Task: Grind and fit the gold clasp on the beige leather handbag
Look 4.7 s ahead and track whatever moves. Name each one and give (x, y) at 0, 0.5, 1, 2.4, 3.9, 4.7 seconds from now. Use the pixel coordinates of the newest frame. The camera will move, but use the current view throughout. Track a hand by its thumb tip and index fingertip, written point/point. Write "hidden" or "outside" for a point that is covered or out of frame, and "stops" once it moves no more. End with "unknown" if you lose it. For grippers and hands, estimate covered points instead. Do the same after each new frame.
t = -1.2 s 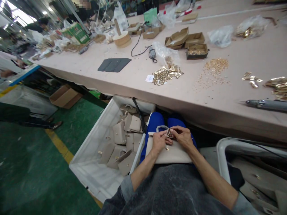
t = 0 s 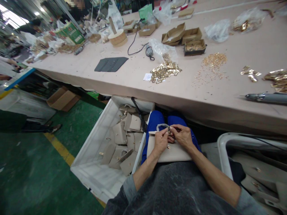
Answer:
right hand: (170, 127)/(170, 128) (171, 128)/(170, 127) (171, 127)/(169, 126) (173, 131)/(169, 128) stops

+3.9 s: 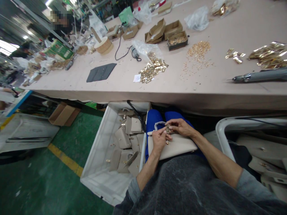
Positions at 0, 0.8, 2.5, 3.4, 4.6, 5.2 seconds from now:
beige leather handbag with gold clasp: (173, 146) (173, 146) (170, 141) (171, 140) stops
gray corded rotary tool: (263, 76) (263, 76) hidden (246, 61) (238, 60) (237, 60)

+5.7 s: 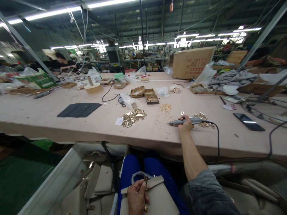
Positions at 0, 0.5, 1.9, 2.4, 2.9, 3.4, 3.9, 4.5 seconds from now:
beige leather handbag with gold clasp: (150, 200) (150, 200) hidden hidden (146, 210) (147, 211) (147, 212) (146, 214)
gray corded rotary tool: (187, 121) (187, 121) hidden hidden (167, 159) (157, 166) (154, 167) (148, 170)

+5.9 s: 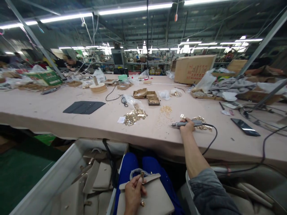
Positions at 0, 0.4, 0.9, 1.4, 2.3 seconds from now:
beige leather handbag with gold clasp: (147, 197) (147, 196) (146, 197) (146, 198) (146, 203)
gray corded rotary tool: (187, 124) (188, 124) (187, 123) (186, 124) (159, 161)
right hand: (186, 118)/(190, 121) (186, 119)/(190, 121) (185, 118)/(188, 120) (184, 119)/(188, 121) (150, 158)/(153, 159)

